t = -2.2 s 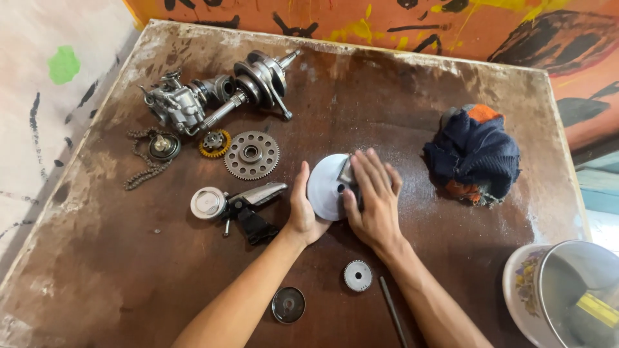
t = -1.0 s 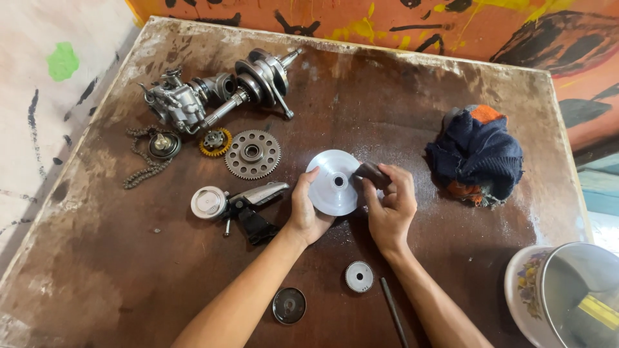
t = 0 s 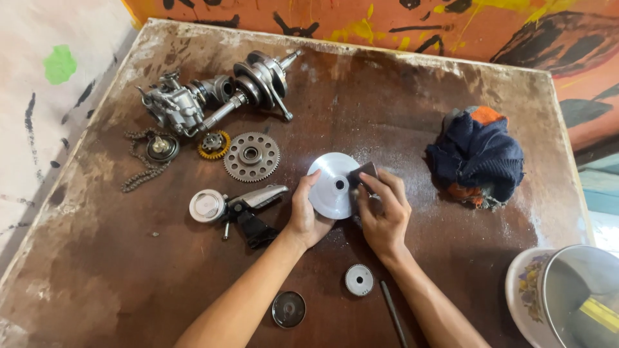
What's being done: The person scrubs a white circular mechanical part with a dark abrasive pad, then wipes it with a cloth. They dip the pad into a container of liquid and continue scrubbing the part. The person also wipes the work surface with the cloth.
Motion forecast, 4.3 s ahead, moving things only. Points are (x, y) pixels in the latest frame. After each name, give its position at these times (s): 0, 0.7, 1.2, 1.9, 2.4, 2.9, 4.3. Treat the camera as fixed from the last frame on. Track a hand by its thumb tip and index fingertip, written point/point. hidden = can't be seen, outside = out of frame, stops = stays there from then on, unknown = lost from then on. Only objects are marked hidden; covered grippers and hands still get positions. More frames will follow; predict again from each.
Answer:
dark abrasive pad: (363, 175) (351, 183) (342, 181) (343, 182) (351, 184) (351, 185) (359, 186)
left hand: (315, 172)/(348, 169) (336, 180)/(347, 172) (328, 174)/(340, 166) (330, 176)/(336, 169) (337, 180)/(341, 171) (339, 180)/(345, 174) (346, 192)/(342, 170)
right hand: (364, 188)/(367, 176) (354, 197)/(360, 192) (351, 195)/(368, 181) (355, 196)/(358, 187) (357, 196)/(369, 201) (366, 184)/(370, 183) (369, 187)/(376, 183)

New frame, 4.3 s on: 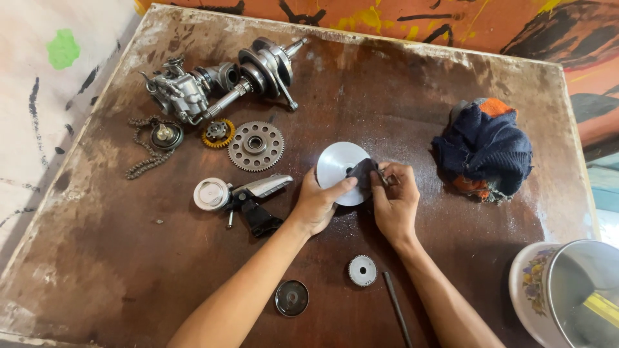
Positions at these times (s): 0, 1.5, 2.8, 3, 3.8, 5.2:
white metal pulley disc: (345, 173) (344, 180) (342, 180) (342, 181) (332, 169) (348, 178)
dark abrasive pad: (366, 176) (335, 193) (353, 175) (351, 178) (341, 176) (326, 192)
left hand: (353, 183)/(348, 160) (305, 157)/(332, 136) (310, 155)/(346, 138) (316, 158)/(348, 140) (299, 151)/(334, 133) (318, 159)/(353, 143)
right hand: (375, 178)/(383, 174) (338, 209)/(336, 189) (345, 194)/(349, 169) (343, 199)/(345, 169) (343, 201)/(341, 175) (329, 215)/(331, 176)

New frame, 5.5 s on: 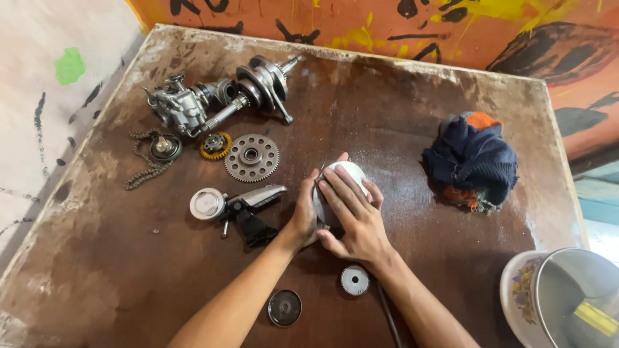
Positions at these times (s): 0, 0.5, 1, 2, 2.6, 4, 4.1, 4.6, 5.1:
white metal pulley disc: (342, 190) (331, 186) (331, 185) (333, 192) (336, 192) (326, 186) (325, 186) (329, 189) (326, 195)
dark abrasive pad: (322, 201) (340, 183) (341, 187) (342, 196) hidden (354, 185) (353, 188) (351, 202) (349, 217)
left hand: (312, 170)/(346, 157) (301, 166)/(336, 152) (296, 164)/(335, 152) (306, 171)/(343, 159) (308, 171)/(347, 163) (292, 170)/(330, 154) (293, 170)/(332, 156) (298, 169)/(338, 157) (298, 173)/(336, 163)
right hand: (322, 219)/(330, 176) (333, 218)/(341, 180) (338, 208)/(339, 179) (331, 207)/(333, 175) (319, 219)/(323, 182) (358, 195)/(351, 185) (351, 204)/(345, 193) (332, 211)/(334, 180) (332, 213)/(334, 184)

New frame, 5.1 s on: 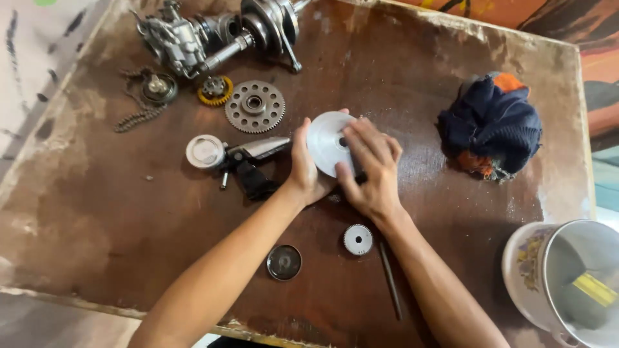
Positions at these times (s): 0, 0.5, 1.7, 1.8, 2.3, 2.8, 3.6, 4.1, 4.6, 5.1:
white metal pulley disc: (335, 144) (343, 133) (349, 142) (350, 140) (347, 138) (348, 137) (339, 134) (347, 144) (344, 136) (345, 139)
dark abrasive pad: (358, 169) hidden hidden hidden (357, 136) (352, 143) (344, 154) (339, 154) (334, 153) (354, 145)
left hand: (306, 116)/(349, 110) (314, 110)/(360, 105) (326, 113)/(368, 116) (322, 113)/(365, 109) (318, 110)/(365, 104) (316, 110)/(360, 101) (306, 108)/(350, 95) (317, 112)/(347, 95) (309, 108)/(343, 99) (311, 110)/(343, 100)
right hand: (340, 163)/(345, 132) (333, 168)/(338, 133) (344, 150)/(352, 113) (330, 172)/(330, 134) (335, 160)/(350, 117) (327, 171)/(334, 132) (332, 192)/(360, 142) (353, 157)/(357, 124) (339, 171)/(340, 143) (341, 167)/(354, 127)

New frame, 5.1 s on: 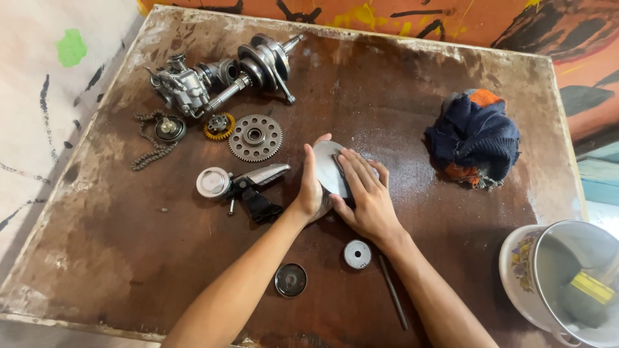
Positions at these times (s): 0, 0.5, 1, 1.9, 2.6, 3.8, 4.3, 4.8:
white metal pulley disc: (335, 169) (343, 173) (347, 174) (346, 177) (341, 171) hidden hidden (309, 170)
dark abrasive pad: (342, 174) (351, 178) (359, 182) (352, 173) (339, 160) hidden hidden hidden
navy, orange and grey cloth: (473, 138) (473, 138) (473, 138) (473, 138) (492, 234) (267, 296) (300, 322) (422, 257)
thin metal rod: (393, 292) (393, 292) (393, 292) (393, 292) (393, 292) (311, 283) (288, 253) (333, 305)
left hand: (302, 146)/(330, 135) (312, 154)/(342, 138) (311, 153)/(344, 129) (343, 170)/(355, 148) (331, 161)/(334, 134) unknown
right hand: (332, 194)/(340, 158) (335, 206)/(334, 167) (333, 203)/(356, 150) (360, 201)/(350, 162) (497, 253)/(500, 223) (201, 337)/(191, 311) outside (441, 309)/(423, 285)

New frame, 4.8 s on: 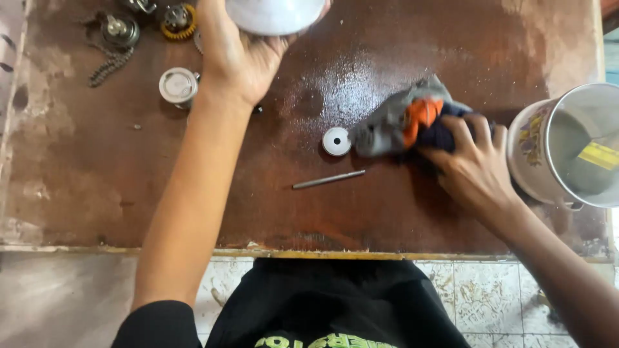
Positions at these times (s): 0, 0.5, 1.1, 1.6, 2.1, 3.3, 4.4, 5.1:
white metal pulley disc: (274, 5) (261, 23) (317, 17) (308, 12) (306, 2) (313, 14) stops
dark abrasive pad: hidden (252, 8) (315, 3) (306, 0) outside (325, 4) (313, 9) (298, 18)
navy, orange and grey cloth: (421, 121) (427, 12) (442, 8) (442, 8) outside outside stops
thin metal rod: (329, 180) (329, 180) (362, 157) (396, 123) (393, 120) hidden hidden hidden
left hand: outside (229, 4)/outside (301, 5)/outside (297, 2)/outside outside outside outside outside
right hand: (438, 172)/(420, 151) (391, 79)/(397, 48) (396, 169)/(381, 148) (417, 117)/(416, 110) (429, 2)/outside (308, 22)/outside (313, 46)/outside (302, 80)/(292, 23)

